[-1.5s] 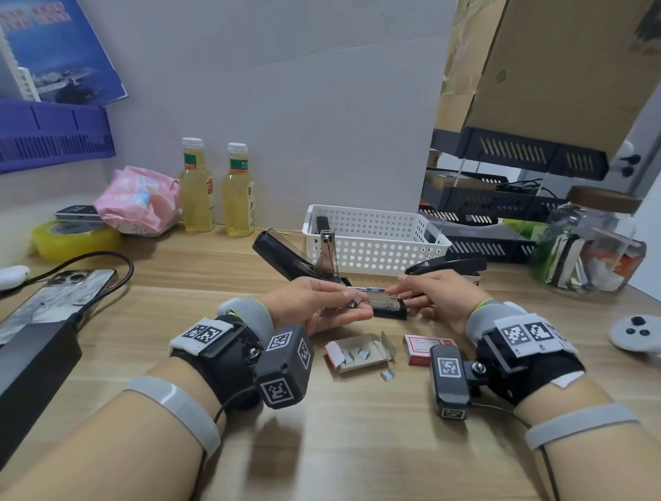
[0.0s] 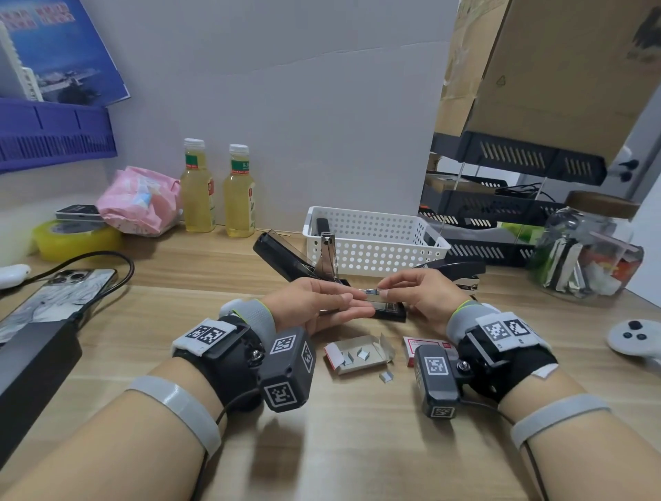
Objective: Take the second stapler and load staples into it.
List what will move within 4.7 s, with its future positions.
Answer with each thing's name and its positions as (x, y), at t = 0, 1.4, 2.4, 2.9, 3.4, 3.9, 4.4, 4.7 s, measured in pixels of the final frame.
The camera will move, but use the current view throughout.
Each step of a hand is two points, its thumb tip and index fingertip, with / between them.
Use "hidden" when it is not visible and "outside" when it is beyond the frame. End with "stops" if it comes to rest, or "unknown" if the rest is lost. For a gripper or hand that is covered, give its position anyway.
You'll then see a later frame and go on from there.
bunch of silver staple strips: (370, 292) (361, 296) (373, 284) (367, 291) (333, 310) (345, 308) (342, 303) (352, 289)
left hand: (348, 302)/(365, 300) (352, 296)/(362, 301) (340, 321)/(363, 305) (351, 293)/(365, 306) (351, 299)/(362, 312) (351, 295)/(365, 310) (354, 293)/(365, 307) (354, 286)/(363, 311)
right hand: (382, 298)/(380, 290) (370, 294)/(367, 290) (373, 286)/(375, 283) (367, 296)/(371, 294) (378, 275)/(366, 289) (369, 283)/(369, 285) (348, 307)/(352, 301) (359, 286)/(366, 286)

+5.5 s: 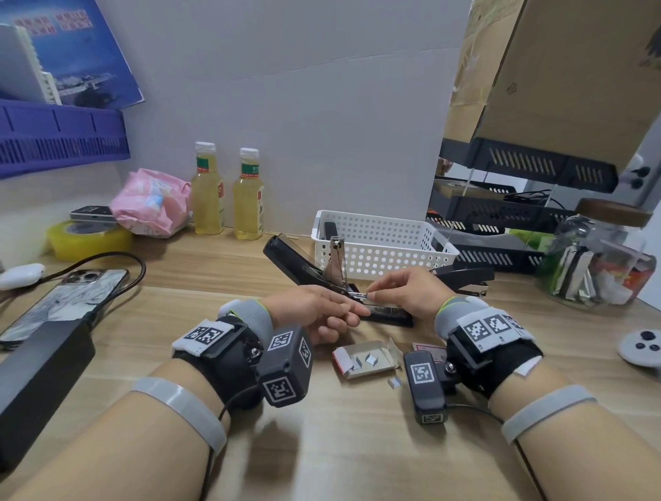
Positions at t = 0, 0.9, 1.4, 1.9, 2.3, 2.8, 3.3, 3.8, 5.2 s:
black stapler with hinged top: (339, 291) (339, 291) (339, 291) (339, 291) (339, 291) (339, 291) (339, 291) (370, 291) (381, 299)
bunch of silver staple strips: (364, 296) (356, 298) (361, 299) (369, 284) (364, 295) (363, 294) hidden hidden hidden
left hand: (347, 313)/(366, 316) (349, 294)/(368, 308) (355, 298)/(357, 311) (352, 291)/(357, 308) (345, 317)/(359, 312) (345, 303)/(358, 311) (312, 285)/(289, 296) (374, 263)/(366, 249) (367, 285)/(375, 287)
right hand: (366, 297)/(369, 295) (379, 284)/(368, 296) (371, 297)/(369, 291) (366, 289)/(368, 287) (364, 298)/(365, 294) (365, 290)/(364, 292) (387, 287)/(376, 291) (414, 268)/(399, 292) (403, 273)/(402, 285)

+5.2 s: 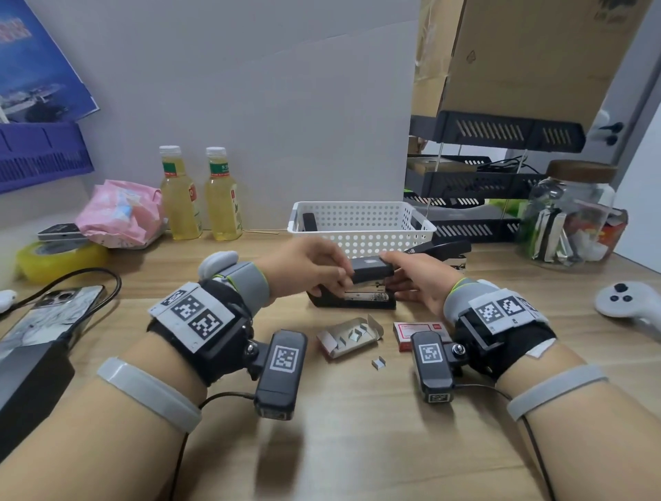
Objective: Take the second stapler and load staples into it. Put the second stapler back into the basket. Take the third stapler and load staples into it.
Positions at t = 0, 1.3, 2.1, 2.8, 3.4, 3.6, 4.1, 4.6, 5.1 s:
black stapler with hinged top: (354, 284) (340, 215) (335, 222) stops
black stapler with slide-out tray: (442, 252) (442, 252) (442, 252) (320, 284) (321, 272) (323, 273) (314, 268) (312, 261) (312, 261)
left hand: (343, 272)/(351, 272) (300, 226)/(299, 226) (310, 244)/(305, 259) (305, 294)/(308, 275) (314, 284)/(310, 266) (313, 284)/(312, 266) (306, 259)/(288, 243) (350, 341)/(360, 325) (337, 349)/(338, 332)
right hand: (380, 255)/(380, 268) (337, 212)/(346, 222) (353, 229)/(358, 235) (300, 270)/(283, 273) (363, 232)/(358, 242) (367, 281)/(363, 283) (382, 275)/(390, 276) (368, 366)/(388, 359) (353, 331)/(357, 328)

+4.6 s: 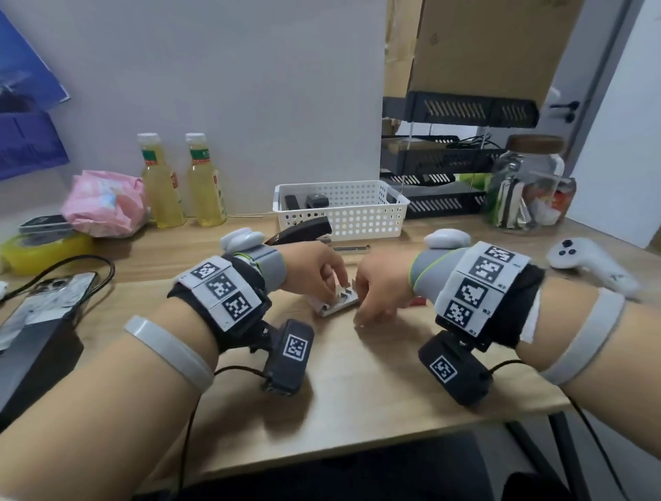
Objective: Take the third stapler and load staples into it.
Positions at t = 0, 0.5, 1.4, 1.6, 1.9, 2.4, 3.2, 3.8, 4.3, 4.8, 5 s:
open cardboard staple tray: (337, 302) (327, 302) (318, 293) (326, 285) stops
short silver staple strip: hidden hidden hidden hidden (343, 238) (337, 249) (370, 241) (368, 240) (366, 238) (363, 243) (365, 247)
bunch of small staple pieces: (343, 296) (330, 298) (325, 270) (324, 263) (325, 263) (327, 263) (313, 275) (319, 275) stops
left hand: (337, 303)/(346, 288) (326, 310)/(327, 296) (317, 292)/(317, 290) (324, 260)/(325, 260) (338, 237)/(343, 234) (334, 244)/(346, 251) (324, 271)/(340, 264) (330, 267)/(345, 261) stops
right hand: (355, 321)/(372, 315) (339, 294)/(343, 291) (332, 288)/(327, 285) (337, 276)/(332, 274) (347, 236)/(343, 230) (340, 255)/(338, 244) (372, 240)/(368, 233) (372, 242)/(367, 236) (363, 242)/(361, 234) (360, 248)/(359, 239) (362, 250)/(359, 245)

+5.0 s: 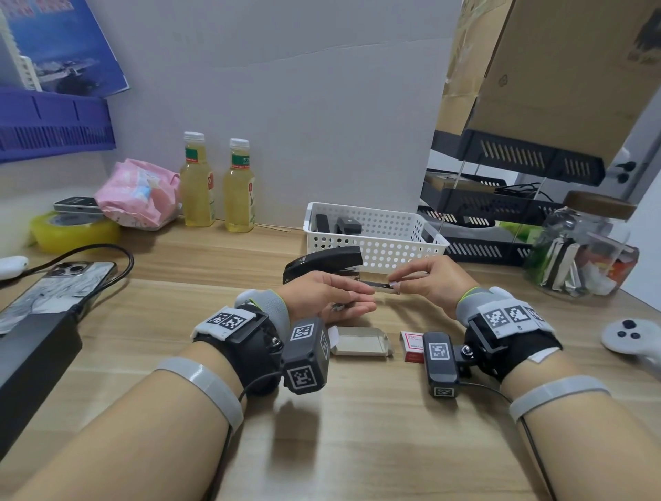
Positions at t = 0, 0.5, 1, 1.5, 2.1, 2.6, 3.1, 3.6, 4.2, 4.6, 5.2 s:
red staple box: (413, 346) (413, 346) (413, 346) (413, 346) (413, 346) (413, 346) (415, 326) (428, 326) stops
short silver staple strip: (395, 285) (393, 287) (393, 286) (392, 286) (397, 270) hidden hidden hidden hidden (395, 266) (390, 281)
right hand: (391, 289)/(389, 282) (390, 290)/(389, 285) (388, 295)/(388, 290) (388, 289)/(390, 285) (401, 270)/(398, 268) (403, 276)/(391, 277) (371, 273)/(369, 280) (406, 290)/(390, 284) (413, 297)/(411, 292) (397, 271)/(395, 268) (388, 282)/(390, 282)

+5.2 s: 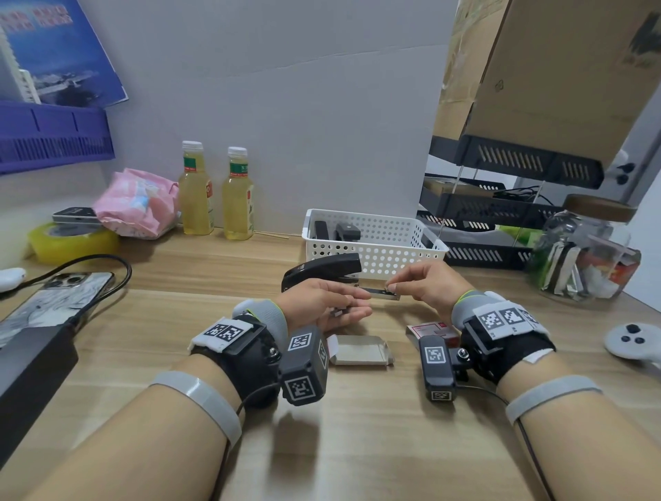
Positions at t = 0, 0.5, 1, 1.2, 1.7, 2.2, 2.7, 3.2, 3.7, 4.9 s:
left hand: (350, 306)/(368, 302) (352, 304)/(368, 301) (354, 301)/(368, 298) (358, 298)/(369, 296) (358, 297)/(369, 296) (356, 285)/(370, 297) (361, 304)/(370, 299) (356, 306)/(368, 299) (341, 321)/(367, 308) (336, 320)/(368, 302)
right hand: (388, 289)/(390, 289) (388, 292)/(390, 292) (388, 295)/(390, 293) (389, 291)/(392, 291) (388, 293)/(390, 292) (392, 272)/(389, 280) (362, 303)/(361, 300) (374, 287)/(375, 284) (414, 285)/(411, 286) (418, 326)/(417, 320)

